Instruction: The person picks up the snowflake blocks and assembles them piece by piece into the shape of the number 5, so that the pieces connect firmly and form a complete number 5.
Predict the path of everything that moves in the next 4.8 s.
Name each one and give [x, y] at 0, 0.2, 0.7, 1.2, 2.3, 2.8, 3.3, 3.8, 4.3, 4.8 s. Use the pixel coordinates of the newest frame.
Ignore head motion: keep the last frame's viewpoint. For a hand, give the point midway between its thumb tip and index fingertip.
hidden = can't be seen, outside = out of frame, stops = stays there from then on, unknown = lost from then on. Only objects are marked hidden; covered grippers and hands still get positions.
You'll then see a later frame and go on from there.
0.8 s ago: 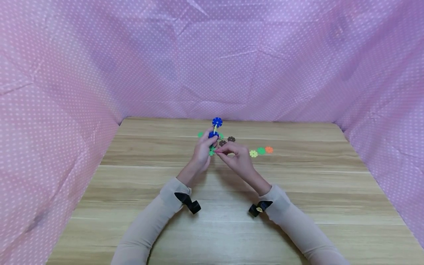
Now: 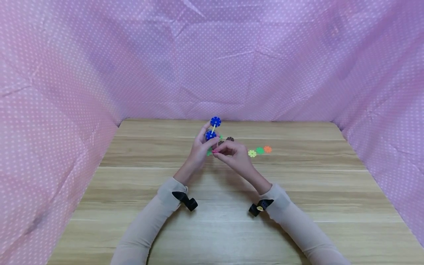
multicolored snowflake block assembly: [211, 136] [209, 136] [207, 135] [213, 138] [211, 134] [206, 132] [205, 132] [207, 130] stops
yellow snowflake block: [252, 153] [252, 153] [252, 153] hidden [237, 144] [221, 144] [220, 143] [221, 141] [223, 139] [223, 137]
left hand: [215, 129] [214, 128] [212, 129] [217, 137] [214, 130] [207, 126] [205, 126] [209, 125] stops
right hand: [213, 154] [211, 154] [232, 142] [247, 153] [236, 143] [220, 142] [219, 141] [222, 138] stops

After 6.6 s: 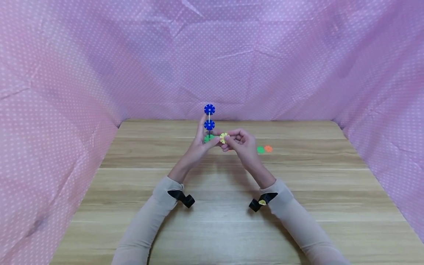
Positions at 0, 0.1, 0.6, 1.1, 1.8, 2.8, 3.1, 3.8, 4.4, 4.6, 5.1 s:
multicolored snowflake block assembly: [209, 127] [209, 127] [206, 127] [204, 126] stops
pink snowflake block: hidden hidden hidden [243, 151] [243, 151] [242, 152] [239, 145] [227, 137] [224, 136] stops
right hand: [224, 137] [223, 137] [221, 138] [241, 140] [241, 153] [240, 154] [237, 145] [226, 137] [223, 137] stops

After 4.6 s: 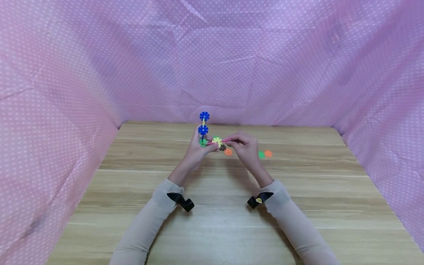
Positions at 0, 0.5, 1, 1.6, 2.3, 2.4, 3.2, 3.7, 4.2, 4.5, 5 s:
green snowflake block: [241, 153] [241, 153] [241, 153] [241, 153] [241, 153] [241, 153] [241, 153] [240, 155] [234, 140] [230, 138] [228, 140]
right hand: [225, 141] [224, 142] [223, 143] [222, 144] [226, 141] [230, 141] [240, 155] [240, 156] [234, 138] [230, 136] [228, 140]

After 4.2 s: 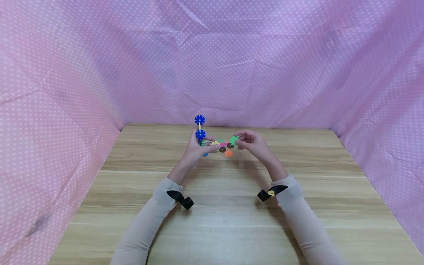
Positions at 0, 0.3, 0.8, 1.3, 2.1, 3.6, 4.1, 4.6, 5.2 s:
multicolored snowflake block assembly: [200, 135] [198, 134] [198, 135] [198, 134] [199, 132] [202, 126] [210, 125] stops
yellow snowflake block: [215, 144] [214, 143] [214, 143] [213, 141] [212, 142] [204, 138] stops
pink snowflake block: [223, 145] [221, 143] [221, 143] [220, 142] [220, 142] [212, 144] [208, 145] stops
green snowflake block: [234, 141] [231, 138] [228, 140] [228, 140] [226, 139] [217, 146] [210, 153] stops
left hand: [211, 134] [209, 132] [209, 133] [209, 131] [209, 132] [202, 128] stops
right hand: [234, 139] [231, 137] [228, 141] [228, 140] [227, 141] [215, 153] [209, 158] [219, 155] [233, 154]

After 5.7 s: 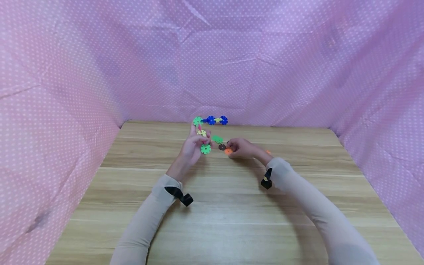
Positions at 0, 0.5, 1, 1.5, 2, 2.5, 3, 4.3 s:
multicolored snowflake block assembly: [207, 122] [206, 122] [207, 121] [207, 120] [208, 122] [209, 124] [213, 125] [225, 155]
yellow snowflake block: [202, 133] [201, 134] [200, 134] [199, 133] [200, 134] [200, 133] [202, 135] [220, 164]
green snowflake block: [205, 149] [205, 149] [205, 148] [205, 147] [202, 149] [201, 150] [202, 151] [223, 174]
orange snowflake block: [229, 152] [231, 155] [222, 145] [212, 145] [209, 148] [208, 149] [209, 151] [230, 172]
left hand: [202, 126] [201, 129] [200, 130] [200, 130] [200, 130] [202, 128] [205, 129] [221, 156]
right hand: [227, 153] [230, 154] [221, 144] [213, 145] [208, 149] [207, 150] [208, 152] [229, 174]

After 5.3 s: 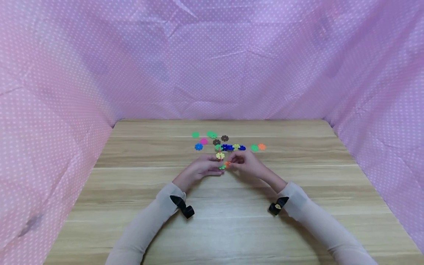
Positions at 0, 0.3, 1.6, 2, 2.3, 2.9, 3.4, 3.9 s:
green snowflake block: [223, 167] [223, 167] [220, 163] [219, 161] [218, 161] stops
orange snowflake block: [262, 147] [262, 147] [262, 147] [263, 148] [262, 150] [263, 152] [248, 152] [229, 157]
right hand: [228, 165] [235, 160] [261, 147] [262, 149] [261, 150] [263, 153] [247, 152] [230, 155]

